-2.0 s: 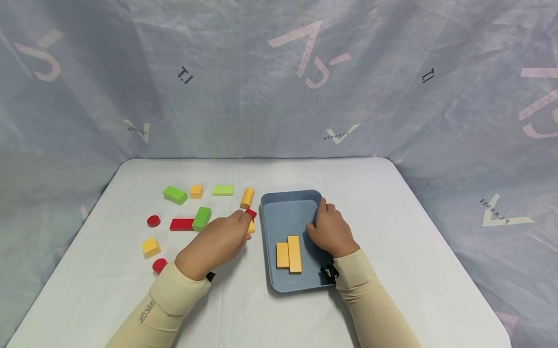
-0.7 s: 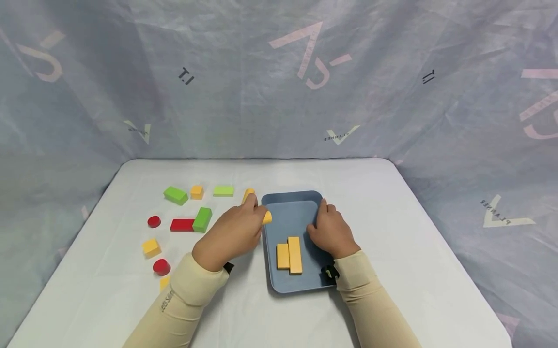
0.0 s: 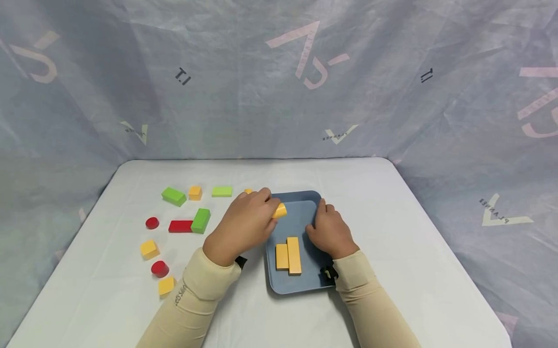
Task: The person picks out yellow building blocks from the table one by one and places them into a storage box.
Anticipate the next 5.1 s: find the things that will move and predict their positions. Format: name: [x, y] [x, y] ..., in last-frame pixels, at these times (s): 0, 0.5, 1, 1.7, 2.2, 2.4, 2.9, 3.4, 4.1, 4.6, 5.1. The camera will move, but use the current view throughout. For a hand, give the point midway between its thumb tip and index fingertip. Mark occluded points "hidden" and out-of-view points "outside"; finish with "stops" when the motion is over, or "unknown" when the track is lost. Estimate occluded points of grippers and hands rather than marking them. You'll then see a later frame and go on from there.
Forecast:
yellow cylinder block: [279, 211] [282, 212] [283, 218] [285, 229] [285, 233] [285, 233] [285, 233] [284, 234] [283, 235] [277, 236] [277, 236]
left hand: [275, 215] [282, 214] [281, 220] [282, 234] [279, 236] [279, 236] [279, 236] [277, 238] [277, 239] [274, 230] [267, 220]

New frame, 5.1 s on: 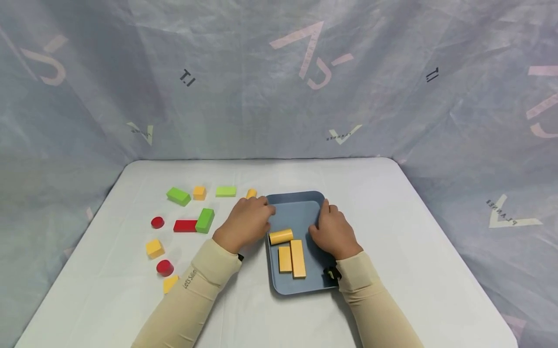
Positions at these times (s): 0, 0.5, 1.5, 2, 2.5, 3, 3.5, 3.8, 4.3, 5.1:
small yellow cube: [200, 192] [200, 192] [200, 192] [200, 192] [200, 192] [200, 192] [204, 191] [207, 192] [208, 194] [214, 195]
left hand: [270, 220] [250, 215] [225, 210] [221, 209] [219, 209] [215, 207] [216, 207] [213, 211] [213, 213] [216, 205]

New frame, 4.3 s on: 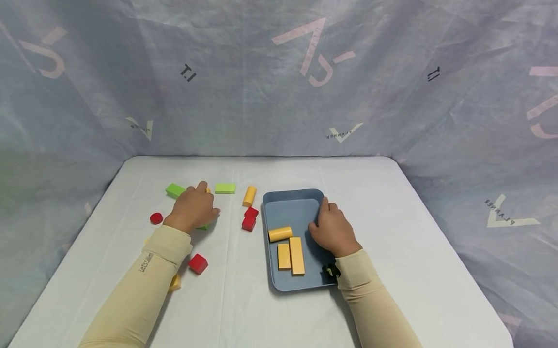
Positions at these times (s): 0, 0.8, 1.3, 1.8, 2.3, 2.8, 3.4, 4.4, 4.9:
small yellow cube: [208, 190] [214, 192] [218, 192] [225, 191] [234, 190] [250, 191] [257, 192] [271, 199] [278, 207]
left hand: [212, 209] [216, 202] [216, 194] [224, 193] [234, 194] [246, 195] [256, 196] [271, 202] [276, 211]

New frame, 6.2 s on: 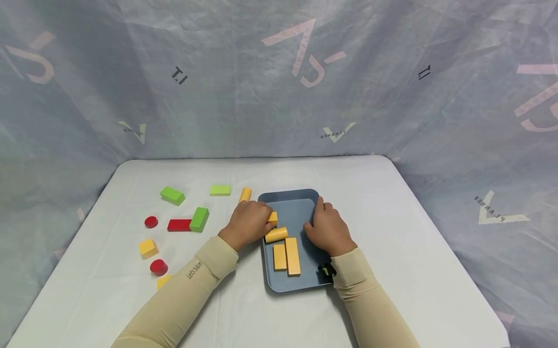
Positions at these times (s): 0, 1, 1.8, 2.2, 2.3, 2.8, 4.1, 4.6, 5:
left hand: [270, 224] [270, 226] [270, 226] [270, 226] [271, 223] [266, 210] [255, 208] [253, 210] [253, 213]

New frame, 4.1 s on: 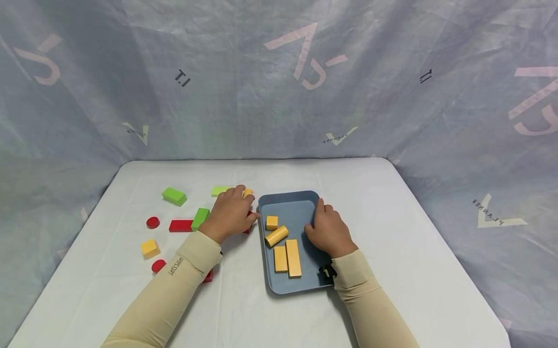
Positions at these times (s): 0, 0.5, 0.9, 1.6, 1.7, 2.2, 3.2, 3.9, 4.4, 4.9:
yellow cylinder block: [248, 193] [248, 193] [248, 193] [247, 197] [247, 197] [247, 195] [257, 198] [263, 197] [271, 202] [278, 211]
left hand: [256, 209] [254, 212] [254, 214] [254, 215] [254, 215] [253, 208] [255, 199] [262, 198] [268, 202] [276, 209]

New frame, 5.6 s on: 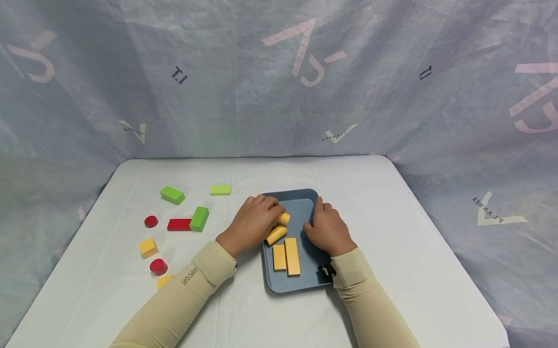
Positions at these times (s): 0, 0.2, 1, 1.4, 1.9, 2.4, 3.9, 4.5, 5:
yellow cylinder block: [276, 235] [276, 235] [276, 235] [276, 235] [280, 240] [272, 251] stops
yellow cylinder block: [283, 218] [286, 220] [291, 225] [292, 227] [294, 230] [292, 234] [290, 233] [291, 231] [290, 229]
left hand: [282, 216] [284, 217] [289, 223] [291, 225] [293, 227] [290, 233] [289, 233] [288, 229] [284, 229]

